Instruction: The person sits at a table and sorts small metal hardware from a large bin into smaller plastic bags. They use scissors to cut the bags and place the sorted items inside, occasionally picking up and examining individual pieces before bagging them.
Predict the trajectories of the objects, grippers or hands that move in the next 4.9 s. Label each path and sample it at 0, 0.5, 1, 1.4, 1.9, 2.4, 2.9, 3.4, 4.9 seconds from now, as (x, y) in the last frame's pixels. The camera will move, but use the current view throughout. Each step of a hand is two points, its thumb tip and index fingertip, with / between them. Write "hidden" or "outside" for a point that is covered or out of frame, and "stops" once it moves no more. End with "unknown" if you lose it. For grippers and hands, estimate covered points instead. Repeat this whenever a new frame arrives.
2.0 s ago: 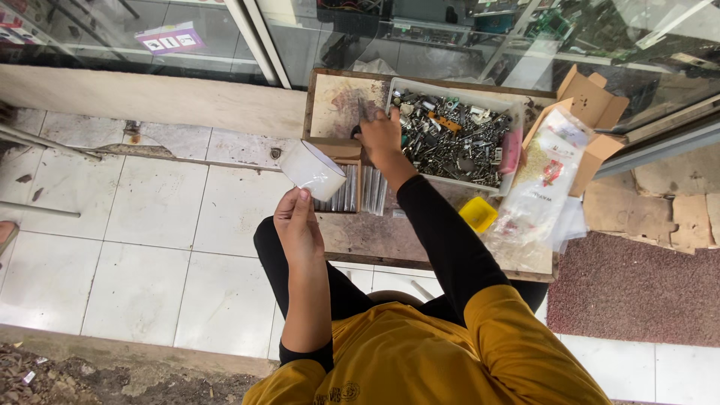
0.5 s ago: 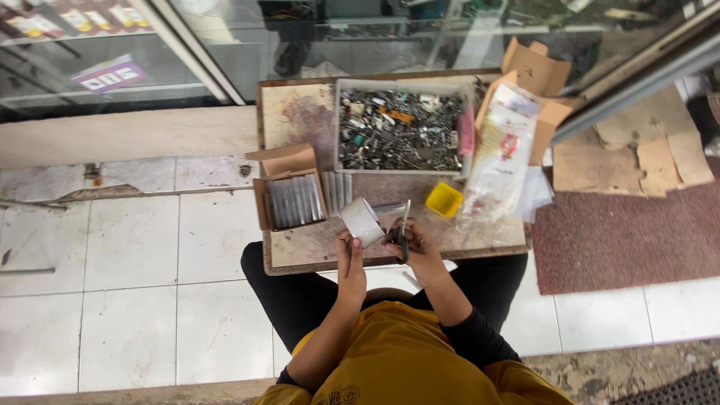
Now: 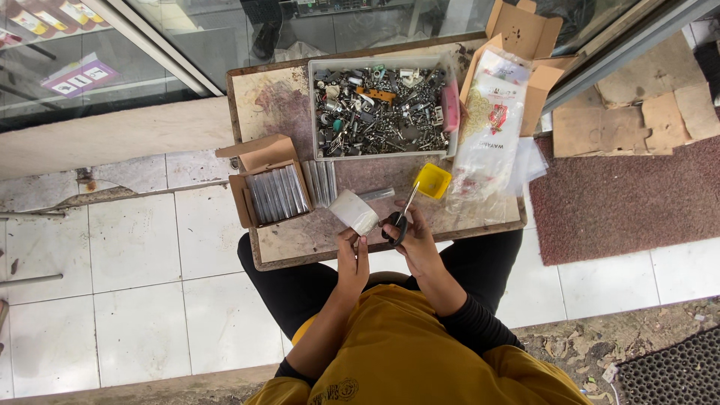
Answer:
roll of clear tape: (353, 211) (363, 209) (376, 213) (388, 226) (391, 205) (375, 179) (383, 160) (387, 129) (389, 128)
black-handled scissors: (401, 219) (403, 220) (416, 224) (435, 232) (428, 228) (421, 219) (419, 213) (416, 177) (392, 222)
left hand: (359, 236)/(362, 233) (369, 233)/(370, 228) (379, 237)/(380, 237) (388, 241)/(389, 245) (397, 231)/(392, 227) (379, 199)/(379, 197) (378, 184)/(380, 177) (374, 154)/(375, 146) (395, 174)/(392, 170)
right hand: (384, 227)/(396, 205) (390, 227)/(400, 208) (402, 230)/(414, 231) (423, 238)/(430, 235) (414, 236)/(418, 220) (408, 225)/(416, 210) (406, 213)/(414, 210) (401, 173)/(415, 174) (379, 228)/(374, 214)

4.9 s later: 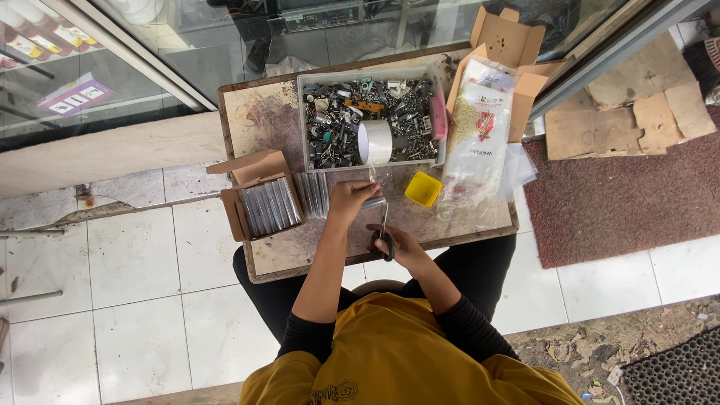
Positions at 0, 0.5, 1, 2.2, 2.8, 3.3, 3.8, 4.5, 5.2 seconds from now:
black-handled scissors: (384, 234) (386, 216) (388, 214) (388, 212) (387, 212) (386, 210) (385, 201) (412, 220) (412, 190)
left hand: (385, 186)/(382, 182) (382, 184)/(379, 181) (380, 188)/(378, 184) (381, 189)/(377, 185) (383, 187)/(380, 185) (383, 182)/(381, 185) (382, 182)/(380, 184) (380, 192)/(370, 177) (379, 194)/(366, 176)
right hand: (371, 241)/(366, 227) (379, 218)/(372, 209) (381, 216)/(376, 205) (380, 216)/(378, 213) (379, 215)/(376, 213) (379, 212)/(377, 216) (378, 201)/(376, 204) (403, 233)/(401, 217) (410, 204)/(401, 197)

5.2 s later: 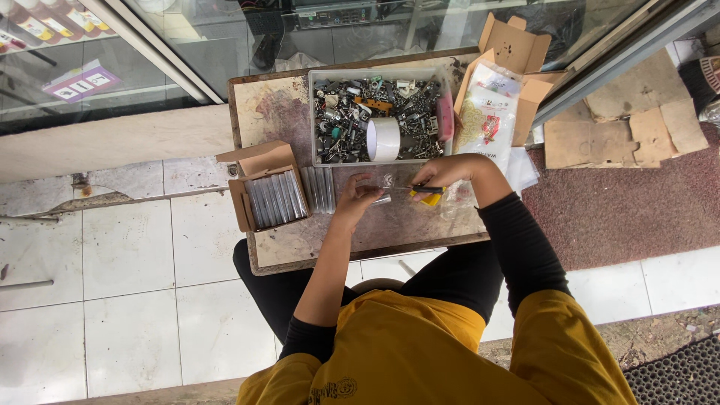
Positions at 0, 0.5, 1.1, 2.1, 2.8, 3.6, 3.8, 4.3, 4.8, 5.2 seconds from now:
black-handled scissors: (415, 189) (404, 184) (403, 182) (387, 220) stops
clear packet of metal rods: (378, 200) (378, 200) (378, 200) (378, 200) (366, 202) (367, 208) (369, 212) stops
left hand: (382, 192)/(369, 174) (384, 190)/(369, 174) (385, 191)/(370, 173) (360, 233)/(359, 207) (367, 214)/(365, 203) (365, 216)/(363, 215) (365, 217)/(364, 218) (366, 218)/(363, 221) (364, 219)/(362, 222) (364, 218)/(361, 211)
right hand: (413, 203)/(405, 196) (409, 198)/(399, 190) (411, 197)/(399, 189) (376, 225)/(376, 219) (380, 206)/(381, 202) (383, 205)/(376, 190) (383, 209)/(374, 195) (385, 214)/(372, 194) (378, 223)/(370, 197) (378, 218)/(370, 202)

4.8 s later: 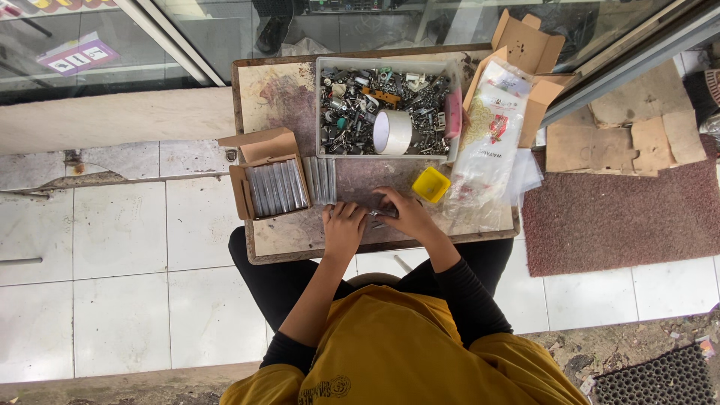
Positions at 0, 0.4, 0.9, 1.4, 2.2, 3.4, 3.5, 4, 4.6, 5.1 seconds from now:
roll of clear tape: (393, 132) (393, 132) (393, 132) (393, 132) (393, 132) (393, 132) (393, 132) (393, 132) (370, 119) (315, 126)
clear packet of metal rods: (372, 210) (370, 209) (370, 210) (368, 210) (365, 215) (343, 190) (342, 190) (332, 184) stops
left hand: (366, 212)/(364, 215) (366, 211)/(364, 204) (366, 213)/(361, 215) (367, 214)/(361, 214) (361, 217)/(360, 222) (347, 227)/(341, 213) (345, 230)/(340, 215) (346, 236)/(348, 222) (346, 237)/(351, 228) (339, 240)/(343, 231)
right hand: (380, 217)/(374, 191) (381, 212)/(373, 196) (371, 197)/(379, 210) (372, 208)/(376, 202) (367, 220)/(361, 204) (351, 184)/(356, 171) (347, 189)/(354, 171) (360, 175)/(361, 162) (363, 126)/(383, 86) (304, 132)/(317, 98)

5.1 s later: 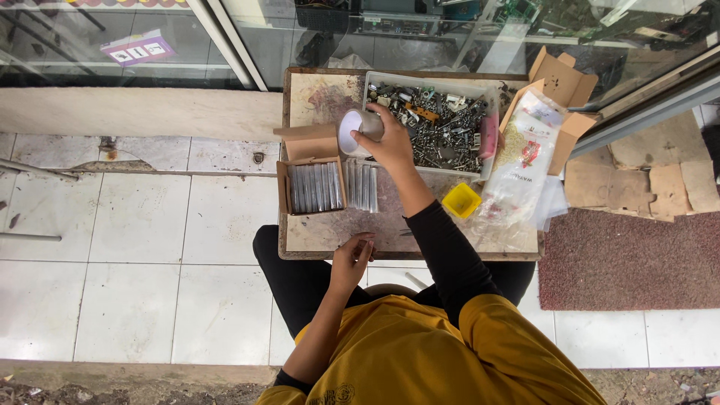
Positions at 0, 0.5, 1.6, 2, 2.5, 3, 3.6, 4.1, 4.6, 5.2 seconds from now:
roll of clear tape: (360, 133) (504, 122) (397, 108) (375, 118) (356, 125) (344, 128) stops
small yellow plastic container: (461, 200) (461, 200) (461, 200) (461, 200) (461, 200) (461, 200) (461, 200) (461, 200) (461, 200) (442, 199)
left hand: (369, 243)/(374, 235) (363, 245)/(369, 236) (363, 245)/(369, 239) (356, 246)/(361, 241) (393, 198)/(394, 185) (394, 246)/(400, 238) (383, 248)/(388, 242) (382, 250)/(390, 244) (385, 237)/(382, 218) (397, 243)/(397, 226)
right hand: (352, 136)/(367, 106) (497, 121)/(528, 97) (391, 98)/(402, 81) (372, 104)/(382, 95) (350, 117)/(360, 102) (332, 116)/(347, 100) (341, 119)/(336, 105) (370, 114)/(358, 103) (509, 186)/(507, 178) (438, 212)/(448, 187)

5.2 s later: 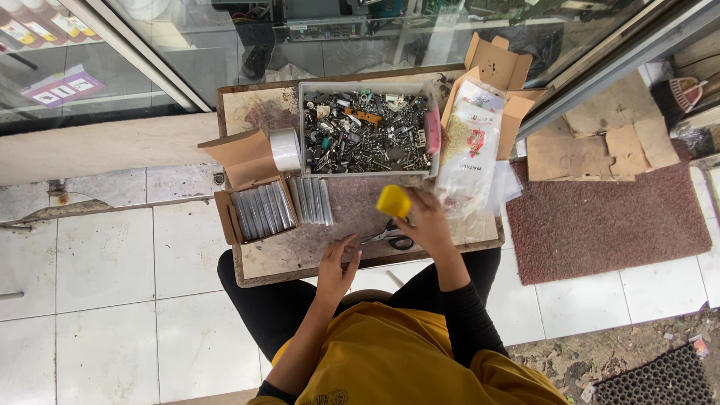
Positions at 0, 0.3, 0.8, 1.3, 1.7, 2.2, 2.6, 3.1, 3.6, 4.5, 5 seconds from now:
small yellow plastic container: (394, 201) (375, 208) stops
handful of small metal hardware: hidden hidden hidden (387, 137) (408, 154) (369, 224) (366, 226) (350, 217) (351, 227) (347, 234) (341, 233)
left hand: (358, 251)/(356, 235) (361, 248)/(361, 232) (350, 258)/(352, 246) (358, 255)/(362, 246) (350, 256)/(356, 248) (363, 220)/(368, 215) (359, 223)/(369, 219) (344, 227)/(346, 210) (344, 232)/(349, 215) (344, 240)/(344, 231) (339, 240)/(338, 231)
right hand: (395, 214)/(401, 187) (395, 174)/(392, 166) (402, 135)/(402, 132) (387, 135)/(386, 134) (406, 142)/(406, 144) (372, 218)/(370, 217) (368, 217)/(371, 220) (361, 229)/(355, 224) (372, 186)/(372, 184) (358, 220)/(355, 220) (391, 203)/(377, 190)

